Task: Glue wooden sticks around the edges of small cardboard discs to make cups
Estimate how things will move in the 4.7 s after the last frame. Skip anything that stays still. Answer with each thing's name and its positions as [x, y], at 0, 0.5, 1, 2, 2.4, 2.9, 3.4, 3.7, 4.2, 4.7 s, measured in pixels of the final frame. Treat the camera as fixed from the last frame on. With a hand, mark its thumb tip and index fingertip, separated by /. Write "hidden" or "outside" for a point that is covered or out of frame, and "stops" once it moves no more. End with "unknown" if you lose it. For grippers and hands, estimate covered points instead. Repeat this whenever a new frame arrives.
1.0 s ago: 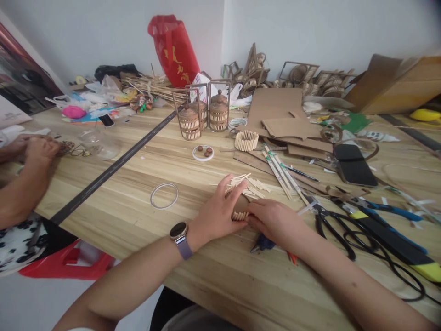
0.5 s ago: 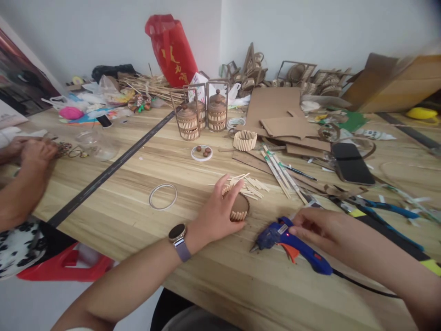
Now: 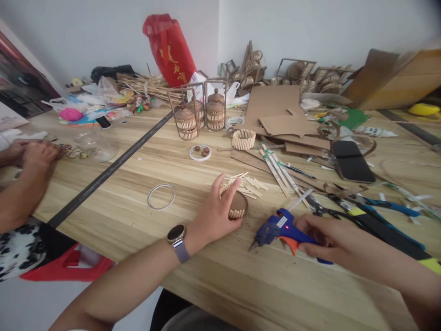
blue hot glue gun: [284, 230] [302, 213] [286, 223] [283, 225] [283, 225] [296, 218] [285, 237] stops
short wooden stick: hidden hidden hidden hidden hidden hidden hidden hidden [255, 188] [260, 196]
right hand: [296, 239]/[302, 239] [285, 222]/[285, 224] [274, 231]/[271, 232] [272, 231]/[271, 234] [271, 230]/[270, 232] [280, 225]/[285, 234] [283, 212]/[296, 225] [264, 194]/[263, 199] [262, 193]/[256, 193] [261, 201]/[257, 203]

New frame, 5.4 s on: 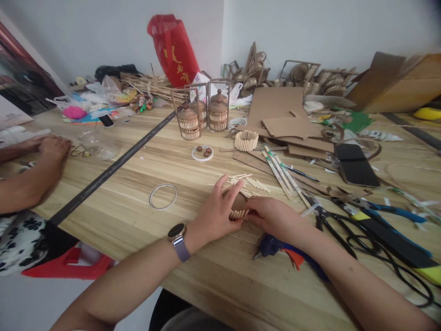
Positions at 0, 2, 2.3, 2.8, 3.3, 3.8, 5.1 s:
blue hot glue gun: [277, 246] [286, 239] [292, 220] [286, 220] [280, 225] stops
left hand: [240, 217]/[242, 181] [233, 217]/[233, 175] [235, 216]/[231, 172] [233, 213]/[233, 174] stops
right hand: [247, 214]/[248, 220] [307, 255]/[300, 249] [296, 237]/[296, 230] [271, 229]/[268, 227] [269, 231]/[265, 229] stops

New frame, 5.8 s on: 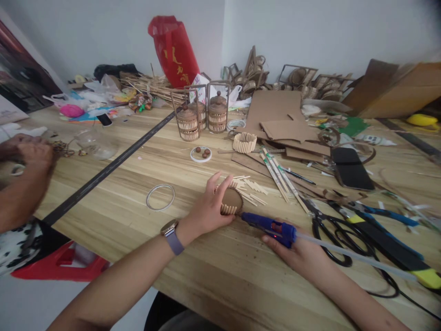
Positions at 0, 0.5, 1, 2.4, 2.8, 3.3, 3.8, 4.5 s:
blue hot glue gun: [274, 228] [289, 229] [279, 243] stops
short wooden stick: hidden hidden hidden [254, 201] [240, 213] [239, 212] [238, 213] hidden
right hand: [263, 235]/[261, 229] [281, 242]/[286, 256] [284, 222]/[296, 232] [257, 207]/[255, 211] [244, 213]/[241, 218] [242, 211]/[240, 216] [239, 209]/[240, 214] [238, 210]/[239, 214]

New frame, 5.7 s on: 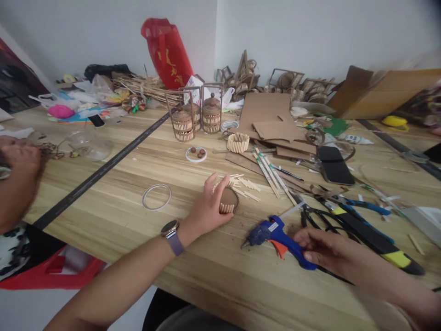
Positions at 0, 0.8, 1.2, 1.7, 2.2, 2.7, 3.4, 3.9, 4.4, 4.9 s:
blue hot glue gun: [274, 233] [282, 222] [287, 215] [275, 223] [272, 224] [270, 224] [270, 223] [269, 224] [278, 230] [268, 238]

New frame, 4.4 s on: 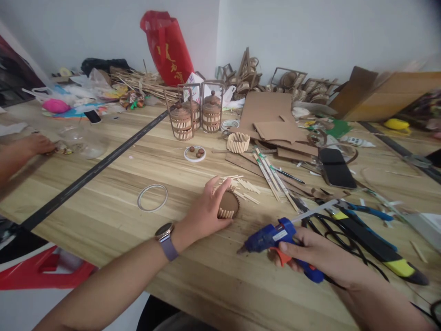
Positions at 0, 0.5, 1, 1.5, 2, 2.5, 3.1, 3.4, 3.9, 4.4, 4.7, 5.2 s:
blue hot glue gun: [279, 239] [269, 248] [269, 248] [269, 248] [269, 248] [269, 248] [269, 248] [269, 248] [270, 244] [285, 227] [289, 218] [276, 225]
short wooden stick: hidden hidden [250, 193] [245, 206] [236, 215] [235, 215] [236, 215] hidden hidden hidden hidden hidden
right hand: [273, 243]/[278, 261] [270, 225]/[280, 236] [256, 199]/[250, 200] [251, 208]/[246, 211] [239, 216]/[237, 220] [238, 213]/[236, 220] [236, 213]/[233, 218] [250, 209]/[248, 212] [287, 261]/[290, 258] [286, 242]/[283, 230] [274, 228]/[272, 226] [262, 231]/[253, 222]

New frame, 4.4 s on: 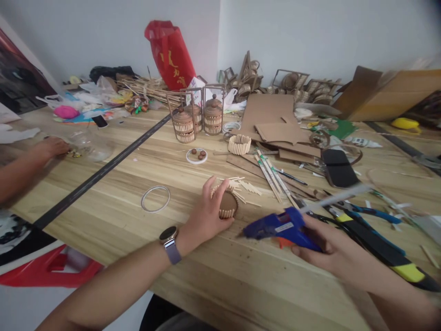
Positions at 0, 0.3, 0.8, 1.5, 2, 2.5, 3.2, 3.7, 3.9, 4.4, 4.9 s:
blue hot glue gun: [284, 227] [288, 219] [276, 226] [271, 226] [271, 226] [270, 226] [276, 241] [270, 242] stops
short wooden stick: hidden hidden hidden hidden hidden hidden hidden hidden [252, 203] [251, 202] [236, 214]
right hand: [287, 243]/[284, 232] [275, 229]/[273, 228] [263, 232]/[254, 223] [261, 233]/[256, 230] [260, 232]/[253, 223] [261, 232]/[253, 223] [273, 248]/[283, 264] [274, 220]/[285, 230] [264, 207]/[262, 210] [257, 206]/[251, 205] [240, 213]/[238, 217]

